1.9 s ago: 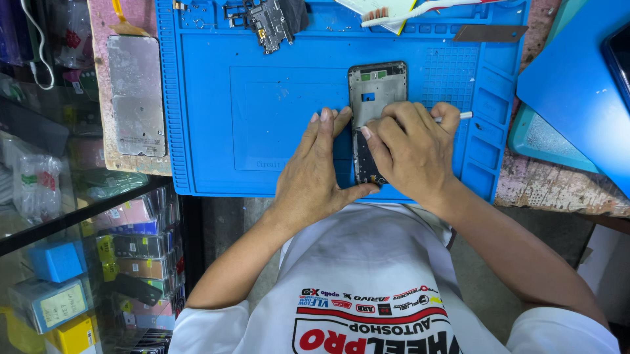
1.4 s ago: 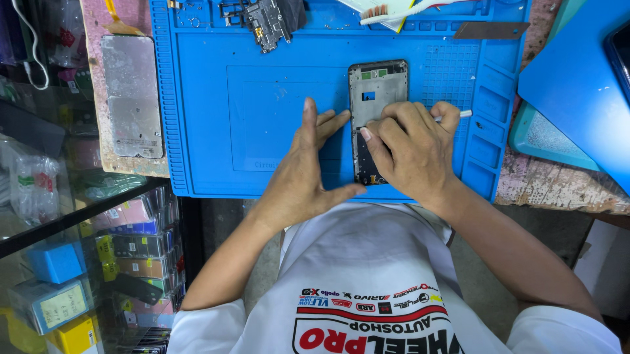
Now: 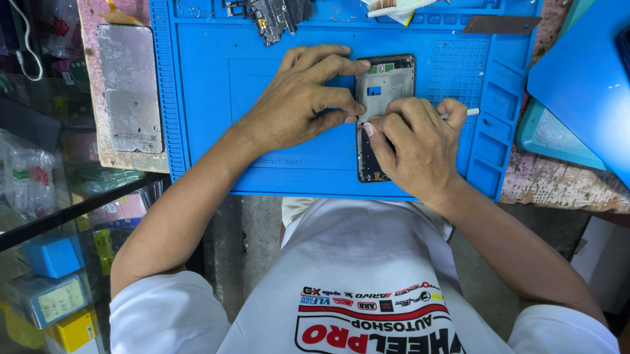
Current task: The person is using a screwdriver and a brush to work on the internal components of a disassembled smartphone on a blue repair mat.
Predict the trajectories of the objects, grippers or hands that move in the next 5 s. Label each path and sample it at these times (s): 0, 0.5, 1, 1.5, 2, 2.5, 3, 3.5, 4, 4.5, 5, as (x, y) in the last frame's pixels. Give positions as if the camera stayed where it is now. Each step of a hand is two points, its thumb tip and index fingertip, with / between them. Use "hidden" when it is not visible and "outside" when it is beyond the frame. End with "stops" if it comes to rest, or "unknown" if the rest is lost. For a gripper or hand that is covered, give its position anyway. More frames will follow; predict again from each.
smartphone midframe: (384, 110) (382, 111) (383, 111) (390, 117) (397, 119) (365, 137) (364, 132) (358, 134) (362, 133) (374, 132) (378, 121)
silver craft knife: (446, 116) (445, 114) (446, 114) (454, 128) (482, 73) (513, 9) stops
red and white toothbrush: (418, 3) (418, 3) (418, 3) (418, 3) (458, 4) (387, 113) (326, 186) (408, 104) (409, 129) (477, 136) (421, 172)
left hand: (351, 126)/(355, 119) (351, 126)/(355, 117) (354, 129)/(355, 117) (353, 124)/(361, 111) (383, 177)/(393, 103) (353, 208)/(336, 177) (355, 210)/(343, 179) (351, 211)/(342, 177) (354, 211)/(347, 180) (346, 192)/(314, 138) (351, 185)/(298, 132)
right hand: (368, 127)/(378, 131) (367, 129)/(378, 133) (368, 133)/(378, 136) (380, 154)/(386, 150) (464, 20)/outside (423, 124)/(424, 104) (374, 194)/(357, 179) (444, 117)/(439, 102) (436, 144)/(432, 134) (498, 156)/(492, 141) (446, 190)/(425, 166)

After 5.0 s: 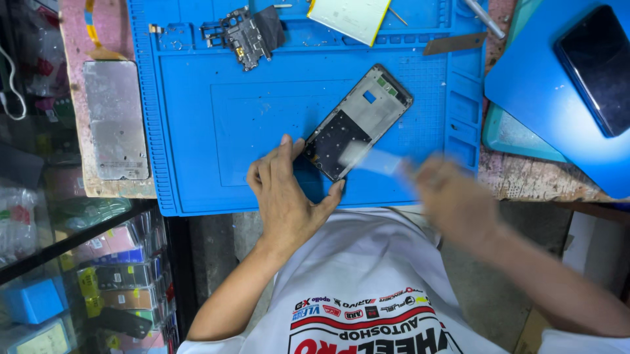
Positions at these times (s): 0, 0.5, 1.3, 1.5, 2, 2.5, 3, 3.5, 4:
smartphone midframe: (358, 123) (360, 124) (359, 126) (358, 130) (347, 132) (342, 139) stops
red and white toothbrush: (402, 167) (385, 175) (393, 156) (403, 127) (456, 96) stops
blue electric screwdriver tool: hidden hidden hidden hidden outside outside outside outside (407, 30)
left hand: (338, 185)/(284, 137) (341, 182)/(287, 135) (337, 185)/(288, 137) (337, 190)/(288, 142) (341, 194)/(288, 149) (260, 212)/(257, 205) (316, 202)/(310, 183) (301, 250)/(294, 225) (330, 221)/(289, 159)
right hand: (427, 183)/(406, 163) (382, 184)/(396, 176) (399, 169)/(391, 156) (406, 138)/(431, 124) (420, 179)/(415, 160) (485, 343)/(424, 295) (475, 143)/(466, 120) outside (409, 56)/outside

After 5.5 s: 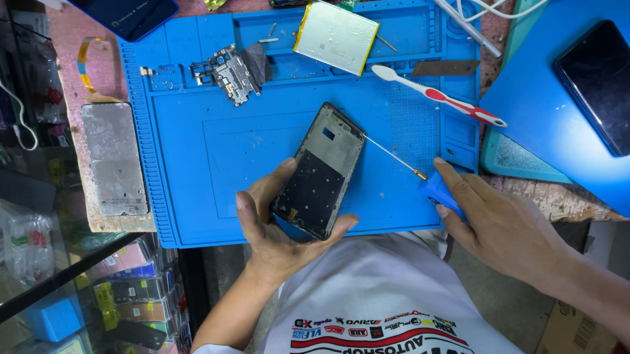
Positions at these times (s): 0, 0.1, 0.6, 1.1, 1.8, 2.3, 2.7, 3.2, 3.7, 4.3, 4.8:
smartphone midframe: (319, 170) (321, 171) (318, 172) (305, 159) (313, 168) stops
blue electric screwdriver tool: (439, 191) (440, 191) (436, 186) (432, 179) (432, 180) (431, 181) (429, 179) (431, 179) (431, 177) (427, 174) (432, 176)
left hand: (353, 223)/(241, 203) (354, 223)/(249, 205) (350, 222)/(244, 195) (332, 204)/(223, 151) (330, 204)/(252, 167) stops
right hand: (437, 217)/(438, 157) (437, 217)/(438, 157) (435, 210)/(435, 153) (431, 202)/(431, 147) (433, 204)/(435, 148) (435, 204)/(438, 151) (434, 203)/(436, 149) (431, 203)/(437, 149) (432, 199)/(434, 144) (433, 197)/(433, 145) (437, 198)/(439, 146)

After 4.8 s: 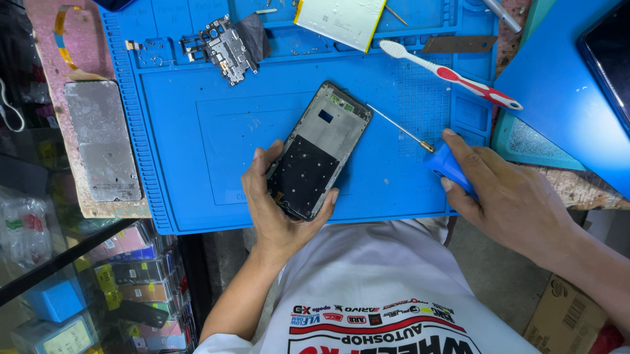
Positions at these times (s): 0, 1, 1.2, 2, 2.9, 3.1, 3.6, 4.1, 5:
smartphone midframe: (319, 150) (328, 140) (329, 133) (334, 127) (333, 128) (334, 128) (334, 128) (335, 133) (335, 133)
blue electric screwdriver tool: (445, 164) (452, 177) (449, 152) stops
left hand: (333, 190)/(256, 151) (236, 172)/(242, 176) (345, 190)/(322, 146) (353, 158)/(349, 119) (352, 159)/(349, 121) (352, 159)/(348, 121) (352, 159)/(349, 121) (357, 162)/(350, 121) (357, 162)/(350, 122)
right hand: (447, 187)/(452, 133) (446, 202)/(452, 150) (452, 174)/(455, 119) stops

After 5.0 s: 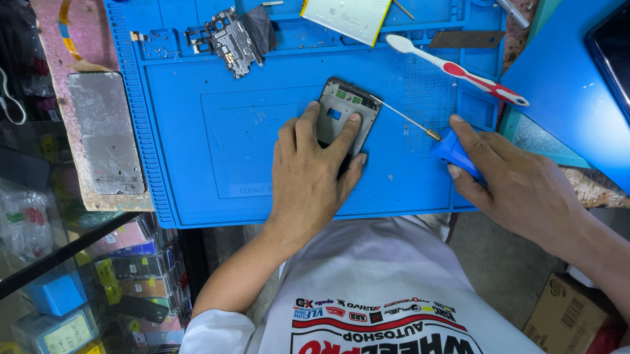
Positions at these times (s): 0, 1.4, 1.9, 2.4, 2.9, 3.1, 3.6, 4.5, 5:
right hand: (455, 173)/(458, 118) (452, 172)/(455, 118) (454, 172)/(456, 118) (452, 173)/(455, 119) (453, 173)/(455, 118) (452, 173)/(455, 119) (451, 172)/(455, 118) (449, 170)/(450, 114) (445, 169)/(445, 114)

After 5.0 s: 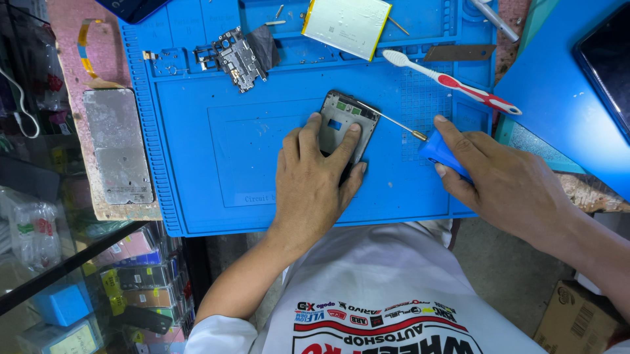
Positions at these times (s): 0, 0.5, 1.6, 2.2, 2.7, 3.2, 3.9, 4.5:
smartphone midframe: (339, 139) (340, 139) (339, 138) (338, 138) (339, 138) (340, 143) (336, 143) (396, 142)
blue electric screwdriver tool: (438, 151) (442, 154) (440, 152) (438, 150) (431, 139) (428, 133) (449, 160) hidden
left hand: (362, 167)/(355, 128) (362, 167)/(356, 128) (361, 167)/(356, 127) (362, 167)/(355, 127) (363, 169)/(357, 127) (359, 173)/(358, 133) (338, 180)/(359, 136) (400, 169)/(451, 142)
right hand: (443, 175)/(442, 122) (444, 177)/(449, 121) (445, 175)/(445, 124) (441, 172)/(441, 120) (438, 163)/(435, 111) (433, 156)/(430, 106) (454, 180)/(451, 134) (366, 196)/(347, 148)

